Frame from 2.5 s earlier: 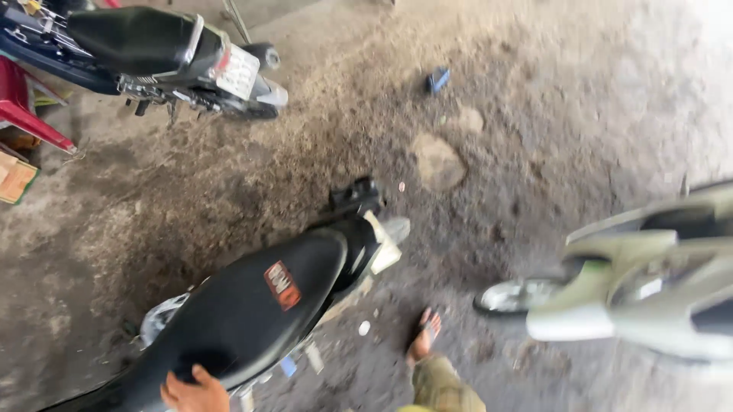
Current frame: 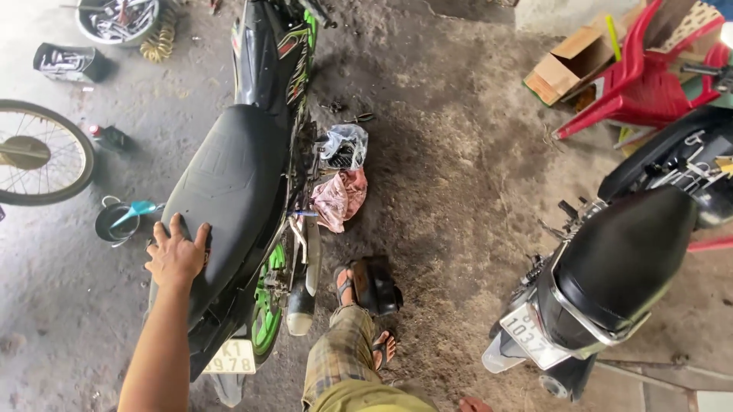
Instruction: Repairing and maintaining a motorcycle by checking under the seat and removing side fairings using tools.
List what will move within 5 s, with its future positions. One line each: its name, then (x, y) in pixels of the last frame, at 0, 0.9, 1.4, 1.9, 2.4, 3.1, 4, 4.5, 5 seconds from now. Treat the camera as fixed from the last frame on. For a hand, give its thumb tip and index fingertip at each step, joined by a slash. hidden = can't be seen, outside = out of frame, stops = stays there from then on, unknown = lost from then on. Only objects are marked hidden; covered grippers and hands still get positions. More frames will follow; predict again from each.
black motorcycle seat with RCB logo: (223, 206) (223, 206) (236, 212) (150, 82) (199, 89) (243, 26) (231, 200) (245, 190) (245, 190)
red-handled screwdriver: hidden hidden hidden (230, 151) (278, 205) (288, 224) hidden hidden (157, 233)
left hand: (207, 228)/(173, 216) (201, 276)/(191, 292) (174, 251)/(152, 252) outside/(82, 35) (279, 216)/(276, 213) (286, 229)/(282, 225) unknown
right hand: (456, 395)/(458, 405) (391, 246)/(392, 247) (351, 216)/(342, 202) (194, 112)/(175, 55) (220, 105)/(206, 55) (267, 43)/outside (272, 260)/(227, 240) (320, 214)/(308, 211) (417, 189)/(418, 189)

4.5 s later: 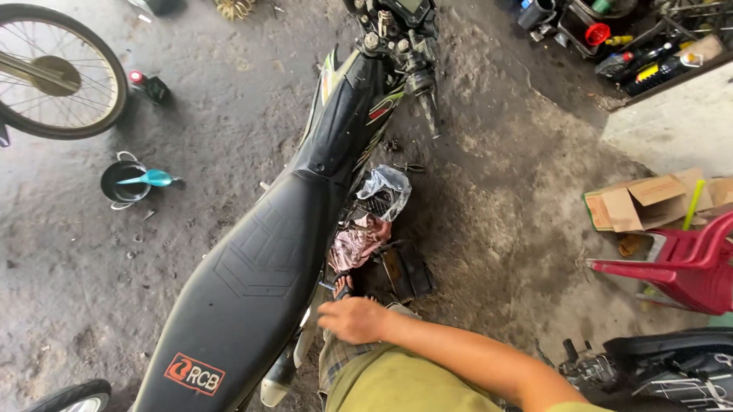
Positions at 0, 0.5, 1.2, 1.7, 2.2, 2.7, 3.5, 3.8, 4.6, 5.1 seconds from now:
red-handled screwdriver: hidden (152, 346) (419, 305) (425, 302) (436, 270) (446, 277) (443, 228) (442, 211) (415, 234) (421, 218)
right hand: (336, 329)/(324, 322) (447, 298)/(448, 295) (491, 341)/(494, 344) unknown

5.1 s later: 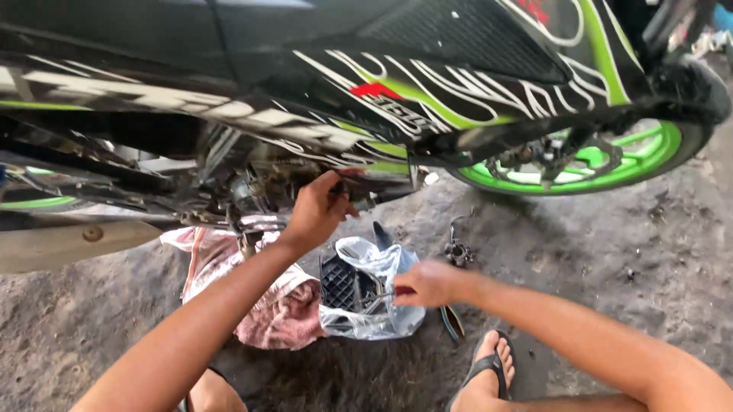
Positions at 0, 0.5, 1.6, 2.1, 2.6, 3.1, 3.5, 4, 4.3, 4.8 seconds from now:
red-handled screwdriver: (399, 291) (426, 240) (391, 222) (385, 213) (375, 207) stops
left hand: (346, 200)/(360, 184) (364, 189)/(362, 173) (386, 202)/(383, 191) (372, 193)/(368, 182) (358, 173)/(352, 167) (359, 172)/(358, 168) (360, 175)/(359, 178) (364, 182)/(363, 175) (363, 186)/(364, 178) (356, 191)/(359, 186)
right hand: (395, 304)/(406, 295) (413, 240)/(413, 250) (391, 229)/(384, 216) (384, 225)/(377, 212) (377, 214)/(369, 207) (374, 214)/(366, 206) (377, 214)/(367, 205) (384, 214)/(380, 213) (374, 210)/(367, 200) (381, 208)/(374, 192)

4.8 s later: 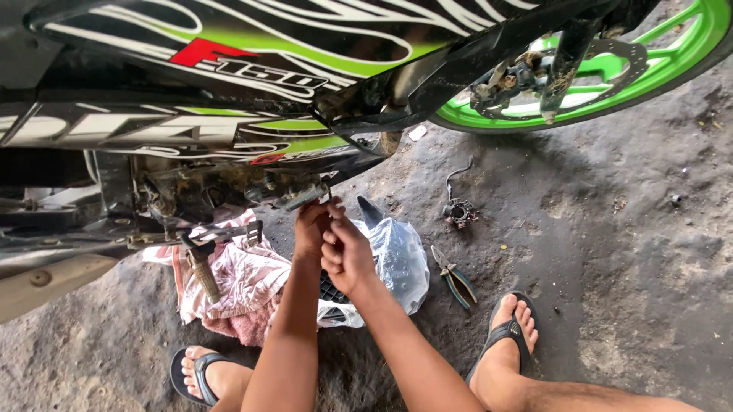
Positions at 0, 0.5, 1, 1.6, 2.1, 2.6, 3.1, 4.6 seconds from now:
red-handled screwdriver: (333, 217) (343, 243) (340, 239) (333, 255) (331, 241) (331, 242) (334, 235) (341, 219)
left hand: (323, 205)/(326, 197) (321, 206)/(332, 199) (324, 208)/(328, 201) (308, 230)/(303, 218) (305, 228)/(302, 216) (306, 230)/(304, 223) (308, 228)/(306, 219) (253, 249)/(230, 232)
right hand: (338, 223)/(330, 205) (345, 232)/(343, 216) (347, 227)/(343, 231) (334, 248)/(326, 243) (333, 240)/(330, 232) (332, 241)/(325, 238) (333, 239)/(329, 233) (334, 221)/(337, 193)

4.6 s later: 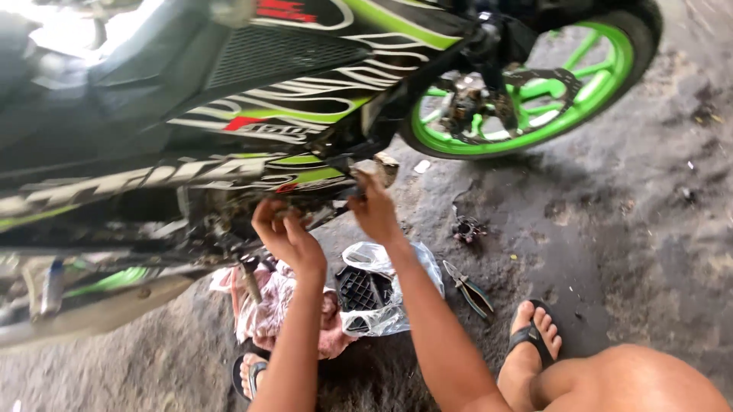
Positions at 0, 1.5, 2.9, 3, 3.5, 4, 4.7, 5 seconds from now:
red-handled screwdriver: (357, 192) (347, 249) (250, 175) (249, 173) (332, 199) (384, 191) (380, 169) (474, 122)
left hand: (289, 215)/(271, 201) (206, 191)/(210, 187) (173, 197)/(181, 204) (172, 196)/(179, 201) (181, 202)/(184, 200) (224, 200)/(222, 195) (307, 213)/(309, 208) (373, 189)/(376, 186)
right hand: (352, 195)/(355, 171) (330, 247)/(323, 241) (248, 182)/(253, 168) (250, 180)/(254, 166) (322, 168)/(326, 167) (386, 123)/(390, 134) (382, 124)/(378, 135) (484, 81)/(473, 93)

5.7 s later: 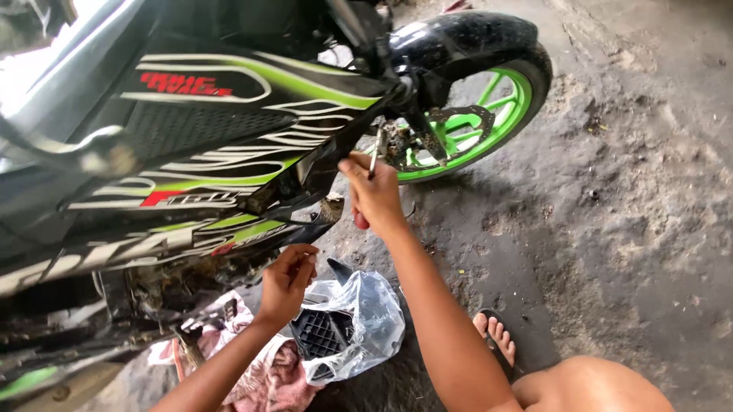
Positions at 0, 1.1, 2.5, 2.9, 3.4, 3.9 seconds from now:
red-handled screwdriver: (368, 189) (392, 190) (342, 170) (340, 167) (326, 174) (332, 164)
left hand: (312, 259)/(315, 253) (318, 202)/(296, 175) (302, 154)/(248, 175) (306, 157)/(248, 186) (292, 183)/(244, 190) (303, 212)/(265, 209)
right hand: (343, 162)/(341, 158) (378, 215)/(393, 214) (356, 174)/(345, 171) (346, 161)/(339, 172) (341, 173)/(331, 175) (342, 164)/(339, 163)

